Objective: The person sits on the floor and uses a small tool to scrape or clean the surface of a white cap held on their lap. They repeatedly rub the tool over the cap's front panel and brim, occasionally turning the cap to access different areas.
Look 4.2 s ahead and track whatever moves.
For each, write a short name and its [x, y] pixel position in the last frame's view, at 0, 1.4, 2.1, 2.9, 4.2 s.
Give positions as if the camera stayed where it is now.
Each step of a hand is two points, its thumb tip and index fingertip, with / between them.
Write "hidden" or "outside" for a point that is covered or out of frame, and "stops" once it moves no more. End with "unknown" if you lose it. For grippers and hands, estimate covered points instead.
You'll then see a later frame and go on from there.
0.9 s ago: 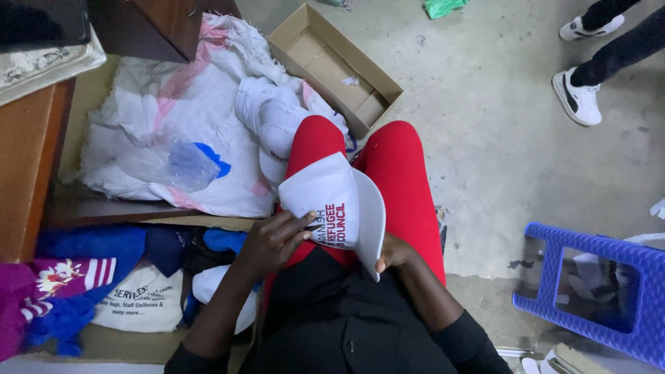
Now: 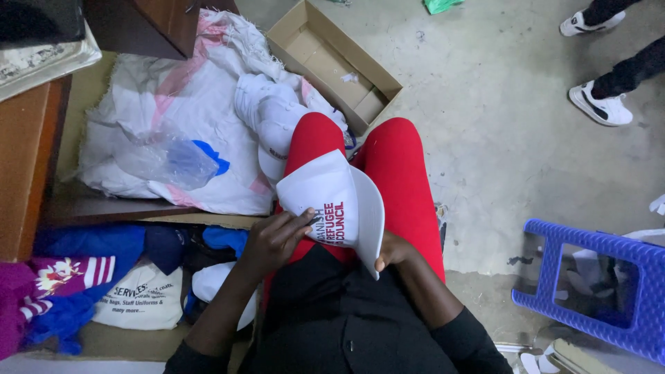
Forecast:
small scraping tool: [310, 222] [323, 226] [315, 230] [317, 226] [311, 229]
right hand: [377, 263]/[342, 219] [369, 263]/[343, 214] [370, 263]/[343, 214] [371, 261]/[343, 213] [388, 185]/[353, 187]

